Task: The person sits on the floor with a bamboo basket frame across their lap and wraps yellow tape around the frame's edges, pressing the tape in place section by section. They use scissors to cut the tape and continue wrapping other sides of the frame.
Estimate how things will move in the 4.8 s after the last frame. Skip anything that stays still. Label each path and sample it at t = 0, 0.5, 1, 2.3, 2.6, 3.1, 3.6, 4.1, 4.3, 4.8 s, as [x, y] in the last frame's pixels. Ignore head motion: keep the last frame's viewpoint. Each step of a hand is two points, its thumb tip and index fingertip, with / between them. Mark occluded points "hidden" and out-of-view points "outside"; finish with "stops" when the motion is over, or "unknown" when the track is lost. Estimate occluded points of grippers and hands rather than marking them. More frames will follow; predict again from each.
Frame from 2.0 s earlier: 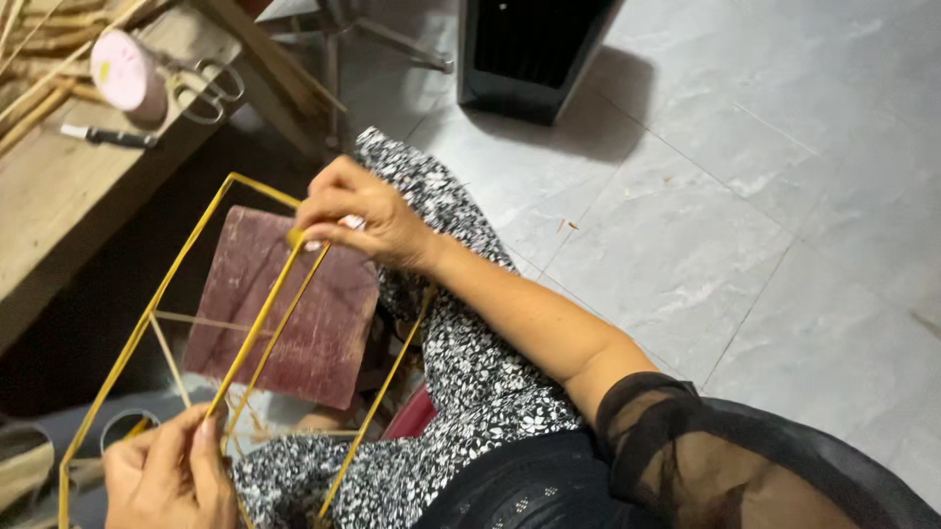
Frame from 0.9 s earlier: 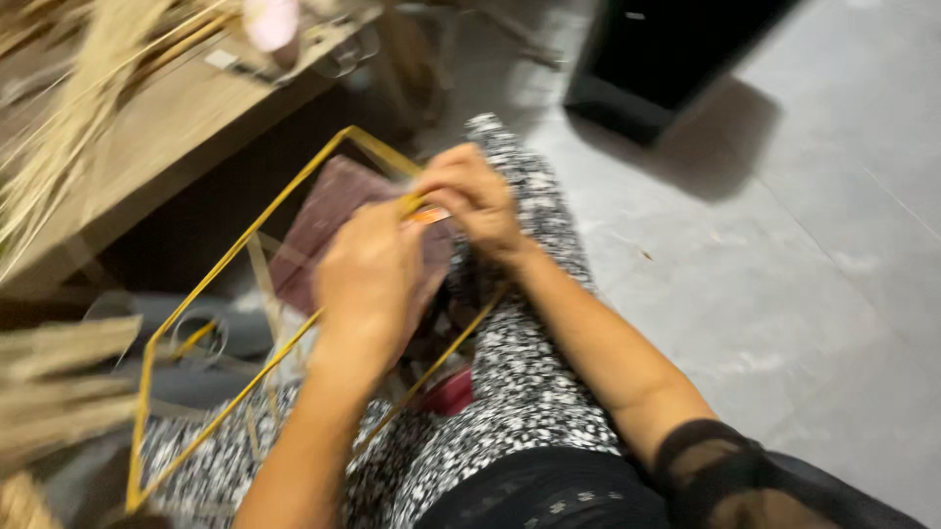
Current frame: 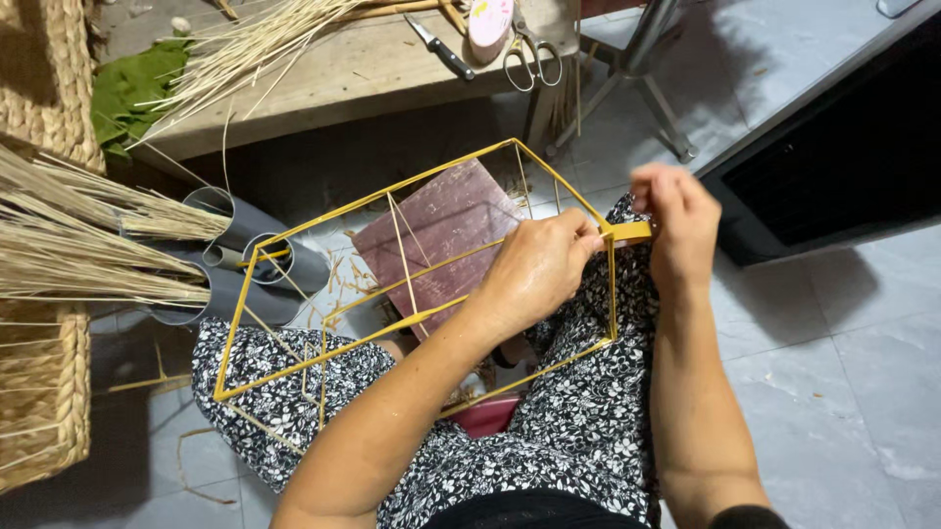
yellow-taped rectangular basket frame: [419, 287] [418, 311] [420, 314] [423, 288] [423, 290] [422, 284] [422, 284] [422, 284] [422, 284] [429, 275]
roll of yellow tape: [623, 234] [618, 264] [601, 283] [565, 240] [591, 252] [641, 201] [671, 220] [679, 213] [710, 157] [528, 67]
metal scissors: [528, 53] [528, 53] [525, 70] [673, 323] [659, 358] [652, 351] [660, 349] [652, 321] [647, 299] [672, 140]
left hand: [602, 233]/[587, 238] [598, 282]/[581, 297] [608, 316]/[589, 318] [595, 253]/[586, 247] [592, 246]/[579, 242] [613, 235]/[617, 224] [617, 235]/[638, 211] [625, 235]/[647, 210] [659, 190]/[671, 166] [507, 142]/[502, 98]
right hand: [658, 175]/[639, 173] [534, 103]/[535, 73] [525, 112]/[525, 58] [666, 397]/[649, 312] [657, 415]/[633, 343] [636, 395]/[638, 330] [630, 364]/[640, 305] [627, 339]/[635, 283] [630, 328]/[638, 280] [630, 182]/[665, 139]

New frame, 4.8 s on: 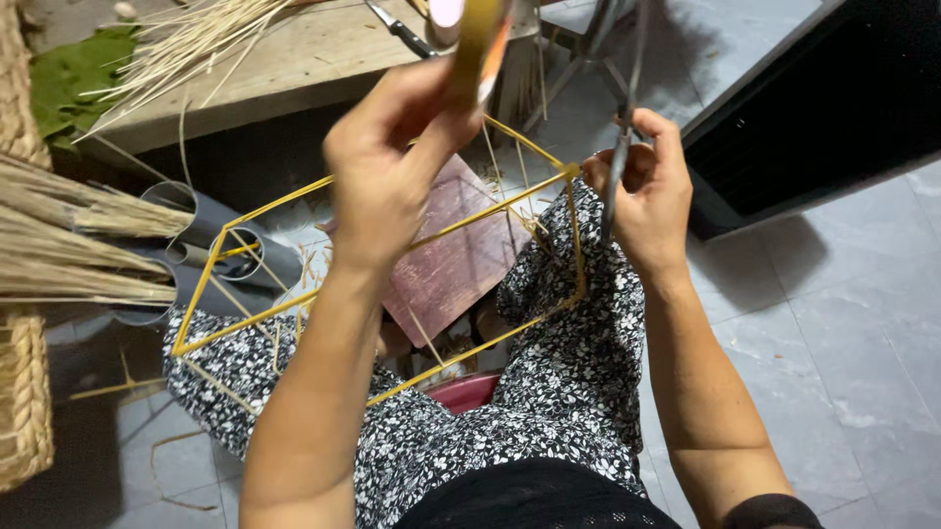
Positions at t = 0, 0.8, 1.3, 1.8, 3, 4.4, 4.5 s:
yellow-taped rectangular basket frame: [397, 264] [412, 207] [359, 126] [422, 173] [469, 210] [410, 260] [410, 260]
roll of yellow tape: [482, 44] [147, 343] [51, 328] outside [338, 268] [501, 298] [491, 296]
metal scissors: [628, 118] [587, 38] [527, 76] [620, 187] [662, 1] [661, 274] [651, 275]
left hand: [466, 121]/[458, 76] [198, 389]/[181, 380] [125, 365]/[112, 356] [219, 43]/[180, 14] [366, 318]/[369, 306] [359, 303]/[340, 273] [357, 296]/[334, 270]
right hand: [591, 162]/[622, 119] [558, 62]/[569, 12] [550, 80]/[521, 38] [627, 192]/[613, 172] [614, 43]/outside [587, 333]/[593, 249] [574, 333]/[581, 252]

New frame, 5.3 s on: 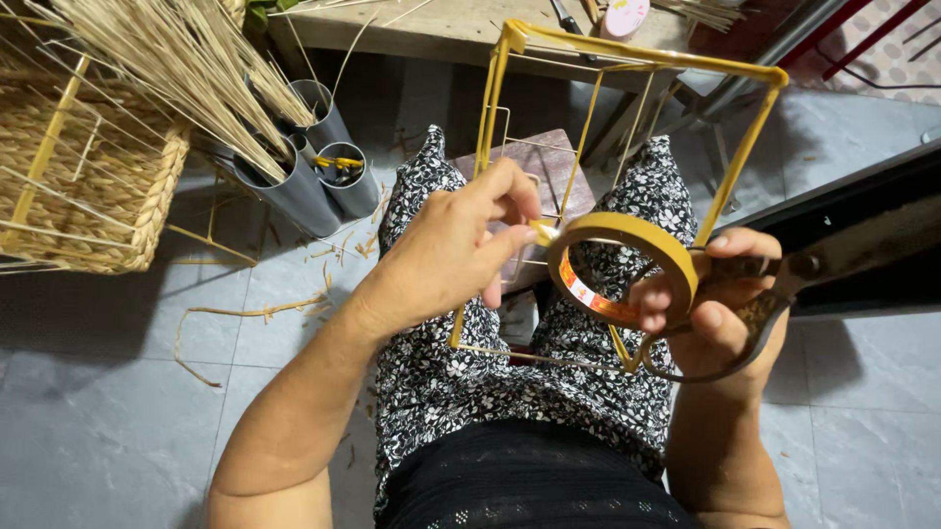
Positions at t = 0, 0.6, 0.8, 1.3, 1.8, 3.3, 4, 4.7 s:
roll of yellow tape: [622, 270] [753, 309] [727, 282] [687, 250] [669, 248] [680, 254] [696, 261] [715, 269]
metal scissors: [787, 276] [930, 293] [851, 288] [786, 249] [775, 243] [771, 245] [797, 263] [673, 385]
left hand: [526, 235]/[525, 214] [521, 236]/[506, 224] [512, 237]/[500, 226] [521, 234]/[504, 202] [555, 241]/[578, 207] [649, 249]/[646, 241] [711, 272]/[696, 253] [684, 231]/[700, 225]
right hand: [713, 317]/[718, 265] [818, 336]/[847, 271] [782, 311]/[819, 260] [712, 277]/[752, 237] [700, 270]/[734, 232] [709, 265]/[734, 241] [721, 274]/[757, 256] [648, 419]/[634, 352]

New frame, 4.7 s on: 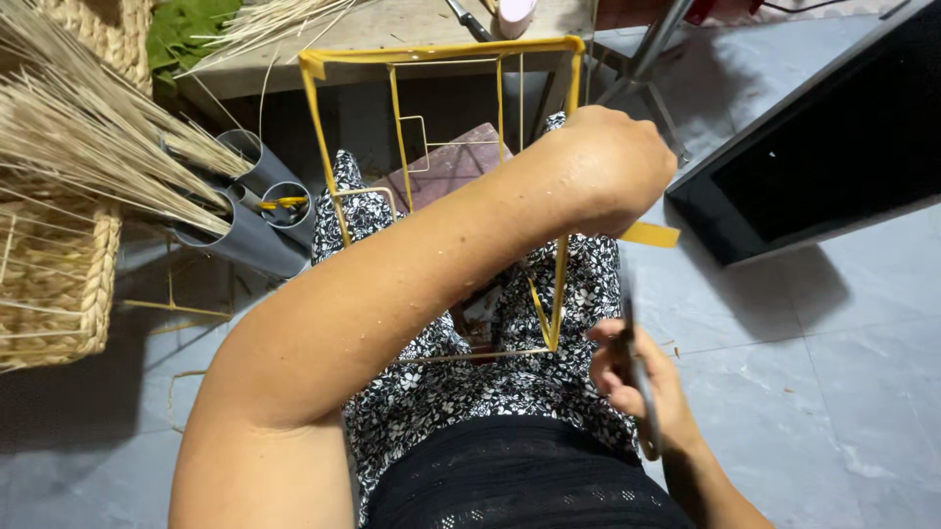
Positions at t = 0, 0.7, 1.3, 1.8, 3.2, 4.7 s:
yellow-taped rectangular basket frame: [453, 198] [453, 198] [453, 198] [473, 185] [481, 119] [481, 119]
roll of yellow tape: [644, 232] [655, 238] [549, 0] [250, 206] [518, 385] [646, 282]
metal scissors: [634, 353] [592, 310] [688, 259] [648, 172] [636, 302] [780, 271]
left hand: [606, 202]/[621, 192] [608, 208]/[623, 200] [539, 44]/outside [304, 272]/[279, 254] [457, 459]/[472, 429] [416, 288]/[394, 276]
right hand: [612, 392]/[596, 328] [568, 337]/[557, 295] [618, 266]/[649, 246] [578, 197]/[594, 152] [584, 367]/[557, 267] [696, 288]/[700, 216]

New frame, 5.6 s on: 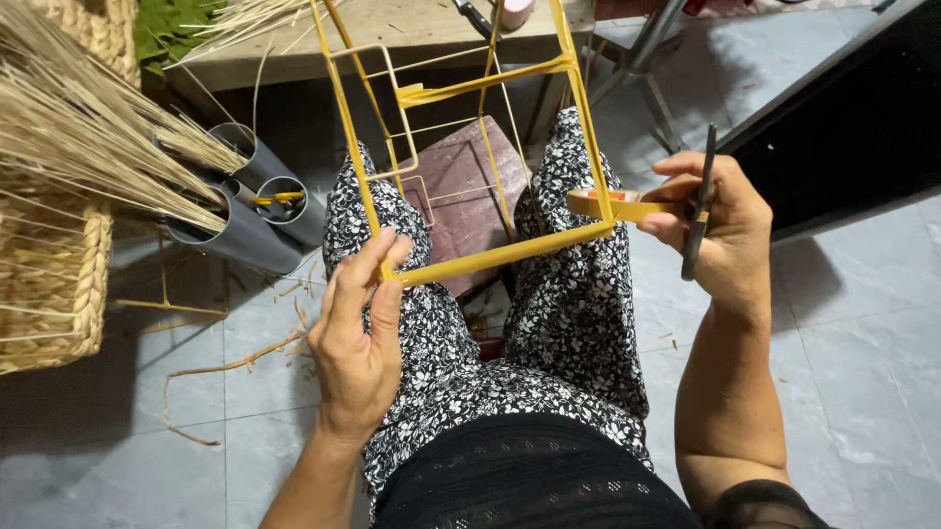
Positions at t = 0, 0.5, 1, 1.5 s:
roll of yellow tape: [620, 206] [609, 206] [601, 211] [598, 212]
left hand: [395, 278]/[385, 237] [425, 265]/[413, 259] [461, 281]/[462, 248] [505, 248]/[512, 224]
right hand: [641, 223]/[669, 169] [636, 212]/[661, 167] [632, 216]/[651, 167] [629, 215]/[648, 176]

